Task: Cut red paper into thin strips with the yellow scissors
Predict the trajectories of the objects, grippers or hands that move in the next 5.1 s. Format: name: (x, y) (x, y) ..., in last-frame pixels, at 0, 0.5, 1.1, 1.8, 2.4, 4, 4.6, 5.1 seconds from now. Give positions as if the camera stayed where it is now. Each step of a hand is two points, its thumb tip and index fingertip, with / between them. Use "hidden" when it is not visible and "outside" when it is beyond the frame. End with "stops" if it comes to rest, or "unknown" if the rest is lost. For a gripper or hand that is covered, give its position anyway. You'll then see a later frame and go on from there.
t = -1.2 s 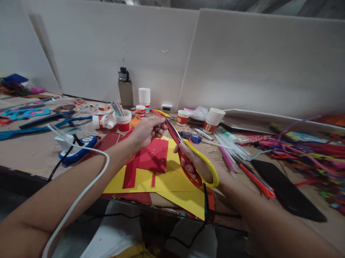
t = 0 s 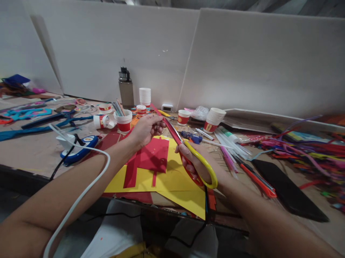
thin red paper strip: (167, 123) (168, 123) (169, 125) (169, 126) (170, 126) (169, 127) (168, 126) (173, 132)
left hand: (164, 117)/(161, 121) (167, 119)/(162, 123) (168, 120)/(164, 124) (165, 116)/(160, 121) (167, 118)/(162, 122) (163, 116)/(160, 121) (155, 110)/(149, 114) (162, 113)/(160, 117)

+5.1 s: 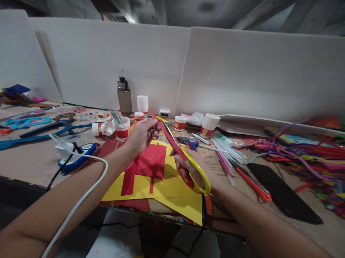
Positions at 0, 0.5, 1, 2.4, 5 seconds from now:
thin red paper strip: (169, 138) (169, 138) (172, 143) (171, 144) (173, 147)
left hand: (158, 121)/(156, 124) (159, 121)/(156, 125) (163, 125)/(160, 130) (160, 122)/(157, 128) (164, 127)/(159, 132)

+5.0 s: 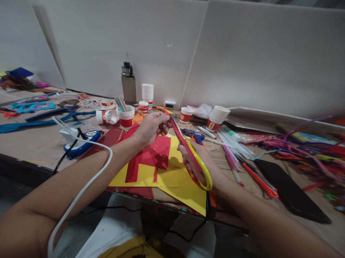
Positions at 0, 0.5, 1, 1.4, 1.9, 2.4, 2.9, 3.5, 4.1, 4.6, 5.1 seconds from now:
yellow and red handled scissors: hidden (191, 149) (193, 145) (194, 144) (183, 153) (187, 158) stops
thin red paper strip: (180, 138) (180, 138) (174, 134) (170, 130) (143, 126) (148, 132) (154, 131) (157, 131) (155, 135) (159, 119) (164, 121)
thin red paper strip: (156, 175) (156, 175) (156, 175) (156, 175) (156, 175) (156, 175) (157, 168) (185, 108) (159, 126) (157, 135) (169, 115)
left hand: (171, 117)/(166, 121) (170, 118)/(167, 121) (163, 113)/(162, 115) (160, 113)/(159, 113) (151, 99)/(147, 106) (156, 107)/(155, 108) (158, 112)/(160, 111) (164, 118)/(168, 124) (161, 111)/(170, 116) (165, 107)/(166, 120) (162, 105)/(174, 124)

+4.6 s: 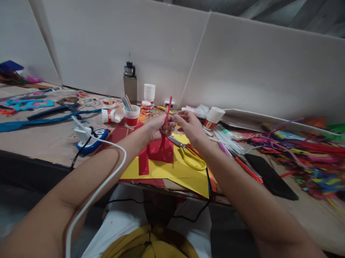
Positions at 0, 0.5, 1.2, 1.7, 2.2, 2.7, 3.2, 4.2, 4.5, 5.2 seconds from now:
thin red paper strip: (167, 119) (172, 121) (175, 128) (176, 130) (181, 118) (181, 124) (178, 122) (183, 123) (184, 124) (182, 122)
thin red paper strip: (164, 133) (176, 116) (178, 122) (177, 127) (181, 116) (181, 122) (179, 121) (170, 130) stops
left hand: (173, 108)/(174, 120) (170, 107)/(181, 124) (181, 115)/(187, 124) (180, 124)/(188, 130) (184, 123)/(183, 128) (183, 125)/(185, 131) (178, 123)/(185, 126) (180, 121)/(185, 126) (178, 124)/(179, 129) (187, 127)/(183, 130)
right hand: (173, 115)/(177, 114) (174, 119)/(174, 121) (176, 117)/(178, 123) (182, 115)/(182, 119) (178, 115)/(178, 123) (182, 114)/(180, 121) (182, 115)/(181, 120) (188, 117)/(190, 118) (192, 116)/(193, 117) (183, 116)/(183, 122)

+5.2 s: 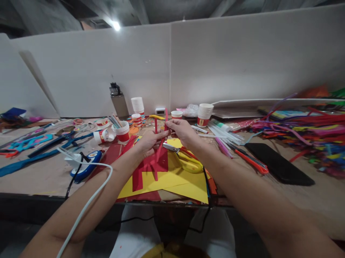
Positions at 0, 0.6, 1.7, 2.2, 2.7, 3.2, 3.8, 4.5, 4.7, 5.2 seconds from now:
yellow and red handled scissors: (184, 156) (184, 156) (184, 156) (184, 156) (184, 156) (184, 156) (179, 154) (186, 142) (185, 145) (184, 148)
thin red paper strip: (166, 128) (164, 140) (157, 132) (162, 129) (158, 126) (161, 127) (157, 126) (157, 126) (158, 125) (160, 127)
thin red paper strip: (156, 138) (153, 135) (142, 128) (147, 130) (143, 130) (145, 131) (143, 132) stops
left hand: (171, 132)/(169, 135) (156, 121)/(164, 122) (146, 115)/(153, 119) (162, 126)/(159, 129) (157, 119)/(153, 123) (160, 123)/(156, 125) (154, 120)/(150, 122) stops
right hand: (165, 122)/(168, 127) (159, 131)/(165, 137) (156, 135)/(157, 140) (160, 130)/(162, 136) (160, 132)/(160, 136) (163, 132)/(162, 137) (184, 159)/(181, 152) (180, 146)/(179, 142) (177, 148)/(180, 148) (174, 150)/(180, 153)

